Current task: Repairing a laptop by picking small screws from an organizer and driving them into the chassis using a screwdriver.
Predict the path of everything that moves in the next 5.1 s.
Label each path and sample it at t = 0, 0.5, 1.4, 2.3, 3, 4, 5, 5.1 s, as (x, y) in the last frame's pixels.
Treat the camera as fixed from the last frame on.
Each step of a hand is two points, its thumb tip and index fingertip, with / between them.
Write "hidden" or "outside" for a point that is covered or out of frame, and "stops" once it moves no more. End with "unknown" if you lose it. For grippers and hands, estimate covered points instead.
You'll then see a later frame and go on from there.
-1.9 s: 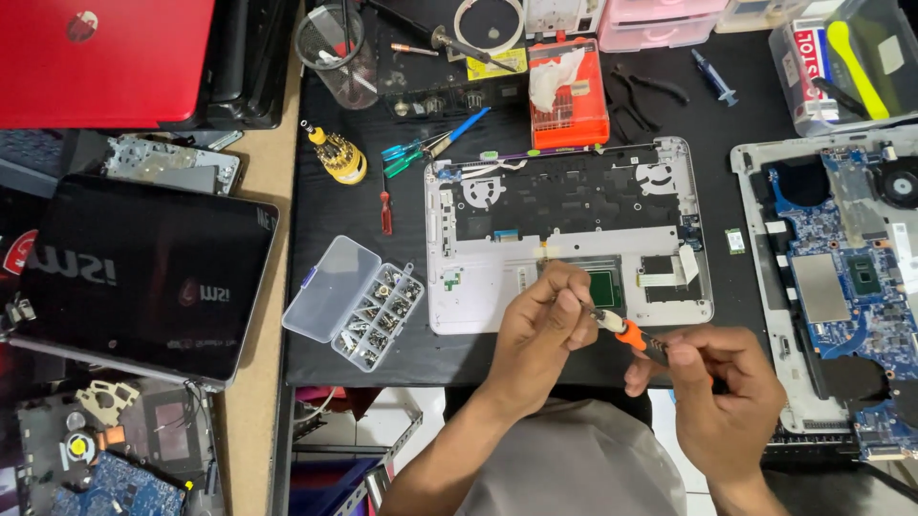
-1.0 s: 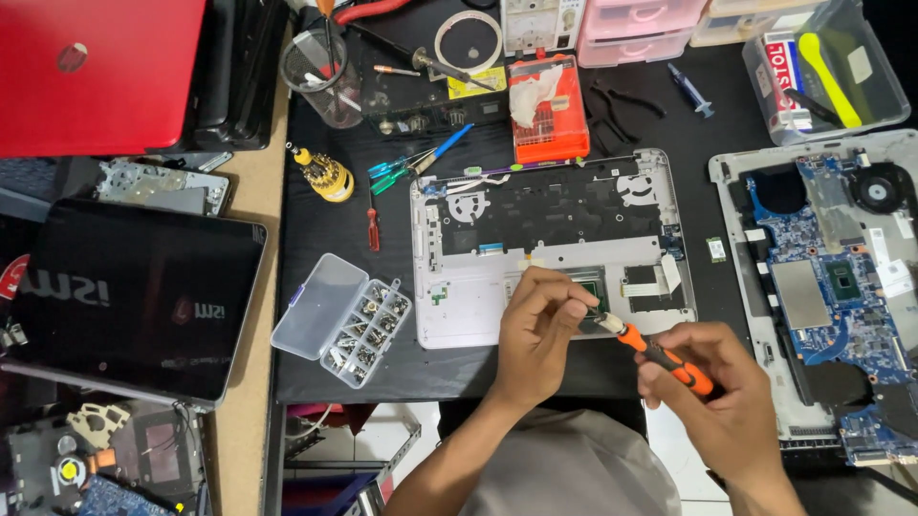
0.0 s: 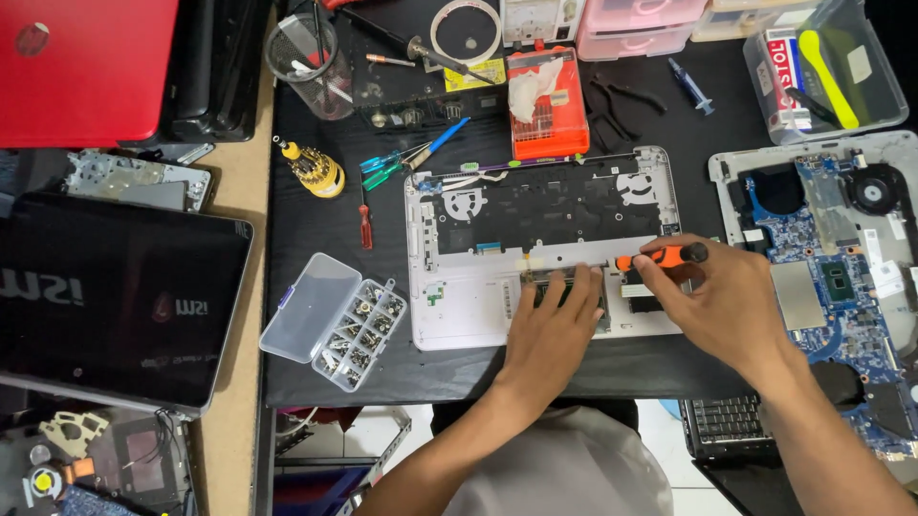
orange and black screwdriver: (657, 258) (622, 252) (608, 244) (603, 242) (603, 251) (691, 268) (583, 321) (579, 325)
left hand: (598, 311)/(595, 269) (604, 314)/(594, 270) (617, 322)/(593, 276) (626, 323)/(593, 278) (621, 327)/(592, 275) (624, 315)/(596, 268) (504, 335)/(510, 317) (497, 333)/(509, 314)
right hand: (641, 264)/(646, 263) (606, 264)/(632, 262) (639, 257)/(631, 273) (613, 267)/(619, 265) (611, 262)/(610, 252) (665, 271)/(691, 275) (576, 334)/(584, 307) (570, 338)/(581, 312)

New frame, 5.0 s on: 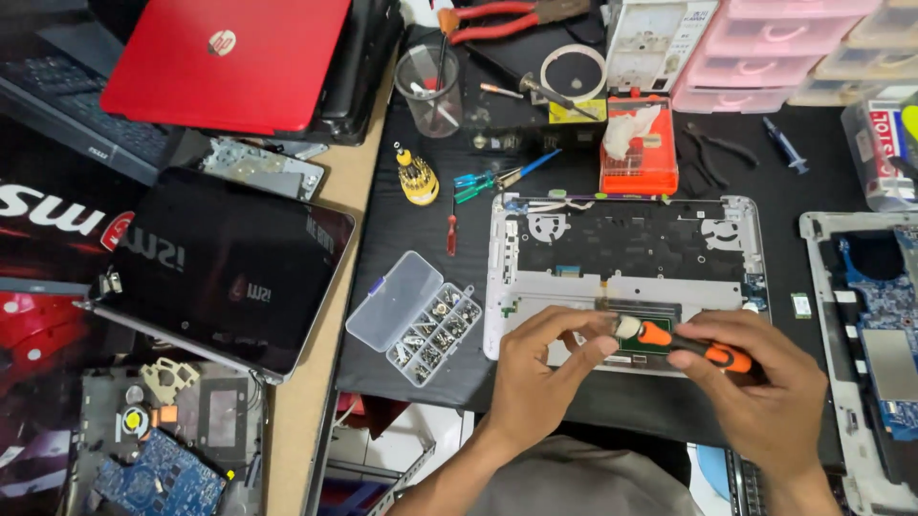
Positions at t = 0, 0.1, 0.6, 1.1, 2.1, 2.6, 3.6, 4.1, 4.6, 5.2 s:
orange and black screwdriver: (680, 343) (676, 346) (663, 362) (584, 400) (615, 399) (626, 402) (654, 402) (659, 402) (671, 398) (672, 394)
small screw: hidden hidden hidden hidden hidden hidden (579, 364) (586, 361) (603, 353) (614, 347)
left hand: (611, 339)/(615, 324) (606, 336)/(615, 321) (581, 350)/(593, 346) (469, 401)/(475, 395) (450, 375)/(447, 369) (473, 378)/(485, 375) (563, 354)/(580, 361) (572, 349)/(590, 359) (584, 343)/(608, 353) (602, 341)/(615, 337)
right hand: (671, 355)/(683, 329) (665, 357)/(680, 333) (650, 376)/(665, 353) (582, 407)/(572, 393) (614, 409)/(610, 390) (624, 409)/(617, 391) (646, 405)/(652, 373) (654, 399)/(656, 378) (668, 395)/(659, 375) (679, 391)/(664, 375)

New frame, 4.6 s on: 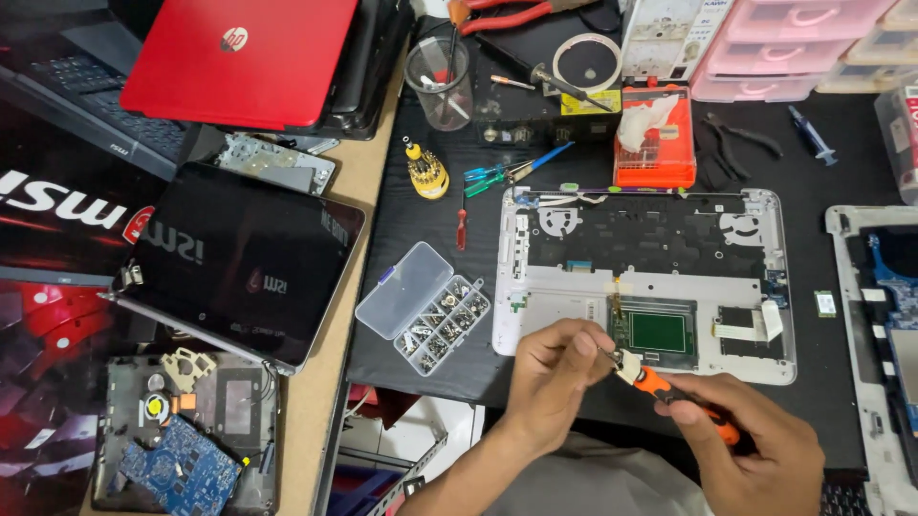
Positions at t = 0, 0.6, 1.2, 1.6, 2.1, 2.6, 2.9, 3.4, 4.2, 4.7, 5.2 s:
orange and black screwdriver: (676, 397) (677, 393) (675, 391) (667, 389) (739, 331) (682, 285) (662, 286) (634, 283) (616, 277) hidden hidden
small screw: (605, 351) (616, 345) (609, 340) (604, 341) (653, 296) (618, 289) hidden hidden hidden hidden hidden
left hand: (585, 341)/(611, 350) (603, 339)/(617, 334) (603, 342)/(619, 330) (602, 336)/(612, 334) (591, 326)/(596, 309) (612, 327)/(605, 300) (617, 331)/(607, 300) (617, 331)/(606, 300) (626, 337)/(607, 300) (601, 336)/(609, 301) (595, 339)/(612, 302)
right hand: (672, 394)/(664, 374) (685, 390)/(670, 374) (682, 392)/(664, 379) (673, 390)/(659, 376) (733, 344)/(749, 319) (681, 299)/(673, 284) (658, 300)/(653, 282) (633, 286)/(634, 300) (632, 289)/(630, 281) (634, 291)/(635, 289) (625, 287)/(627, 284)

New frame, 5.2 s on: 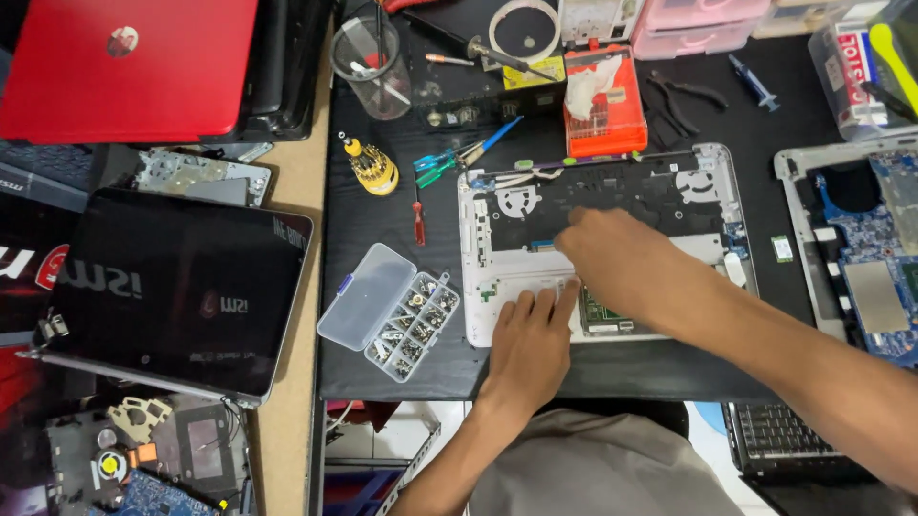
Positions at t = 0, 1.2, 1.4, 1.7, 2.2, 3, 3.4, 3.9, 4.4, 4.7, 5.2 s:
orange and black screwdriver: hidden hidden hidden hidden hidden hidden (583, 257) (625, 269) (614, 332) (600, 343) (591, 348)
left hand: (565, 322)/(577, 283) (565, 314)/(576, 281) (564, 314)/(574, 278) (566, 314)/(573, 277) (566, 314)/(570, 286) (566, 318)/(572, 288) (564, 319)/(575, 281) (561, 294)/(552, 275) (514, 356)/(518, 340) (403, 378)/(398, 358) (383, 377)/(376, 363)
right hand: (587, 266)/(589, 263) (597, 268)/(596, 264) (591, 275)/(584, 260) (586, 265)/(588, 260) (587, 258)/(589, 266) (582, 269)/(585, 265) (585, 242)/(607, 250) (611, 271)/(624, 291) (608, 336)/(611, 341) (598, 338)/(595, 342) (595, 345)/(590, 350)

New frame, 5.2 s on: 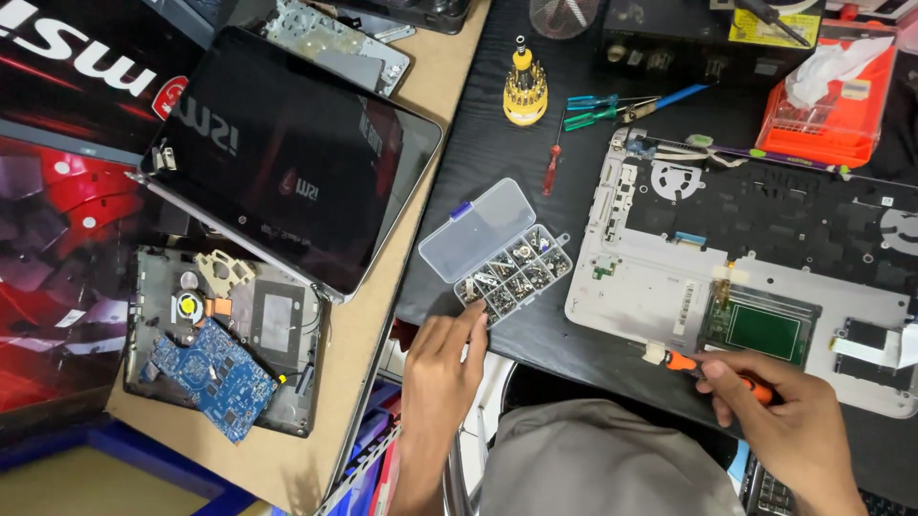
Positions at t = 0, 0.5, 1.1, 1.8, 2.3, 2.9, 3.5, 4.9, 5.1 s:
orange and black screwdriver: (706, 368) (702, 375) (704, 389) (703, 393) (701, 393) (706, 387) (705, 388) (717, 363) (704, 342)
left hand: (484, 322)/(481, 306) (563, 351)/(557, 327) (569, 333)/(567, 319) (546, 341)/(564, 318) (523, 358)/(558, 320) (539, 354)/(537, 334) (477, 320)/(481, 319) (477, 318)/(485, 308) (478, 318)/(474, 309)
right hand: (715, 367)/(701, 369) (713, 369)/(697, 375) (715, 381)/(695, 391) (715, 384)/(696, 392) (713, 383)/(694, 392) (720, 376)/(701, 387) (718, 375)/(702, 387) (711, 368)/(725, 351) (702, 338)/(695, 356)

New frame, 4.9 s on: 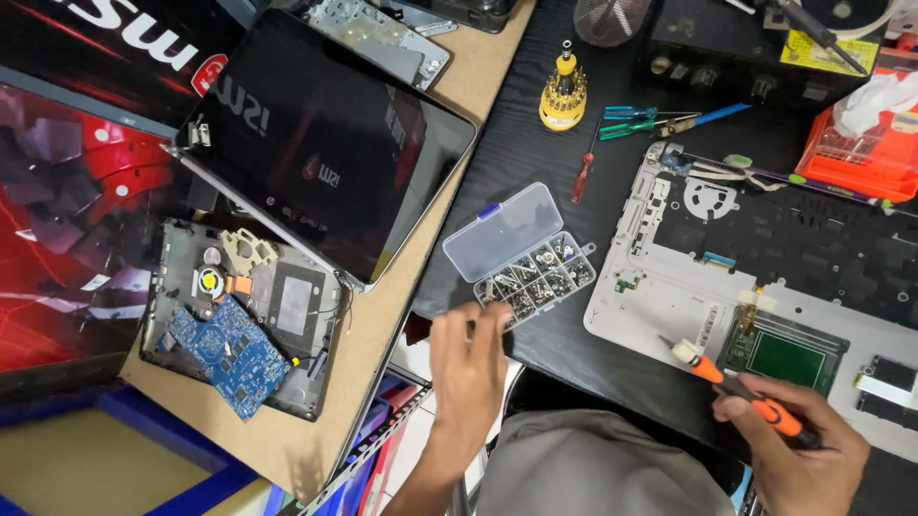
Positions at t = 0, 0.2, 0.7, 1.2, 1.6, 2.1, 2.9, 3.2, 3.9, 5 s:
orange and black screwdriver: (736, 387) (724, 365) (607, 286) (615, 280) (652, 283) (663, 299) (703, 301) (760, 325) (829, 376) (900, 459)
small screw: hidden hidden hidden hidden (563, 283) (570, 300) (607, 302) (656, 325) (707, 377) (770, 460)
left hand: (495, 320)/(505, 310) (496, 319)/(493, 310) (509, 320)/(506, 312) (521, 321)/(518, 306) (570, 314)/(555, 279) (572, 309)/(574, 287) (603, 323)/(600, 298) (629, 347)/(629, 349) (559, 297)/(564, 300) (777, 477)/(797, 461)
right hand: (729, 392)/(744, 376) (724, 360)/(714, 378) (606, 294)/(611, 276) (610, 285)/(614, 279) (666, 285)/(648, 278) (673, 307)/(657, 292) (725, 303)/(696, 290) (791, 334)/(750, 310) (863, 386)/(812, 364) outside/(882, 438)

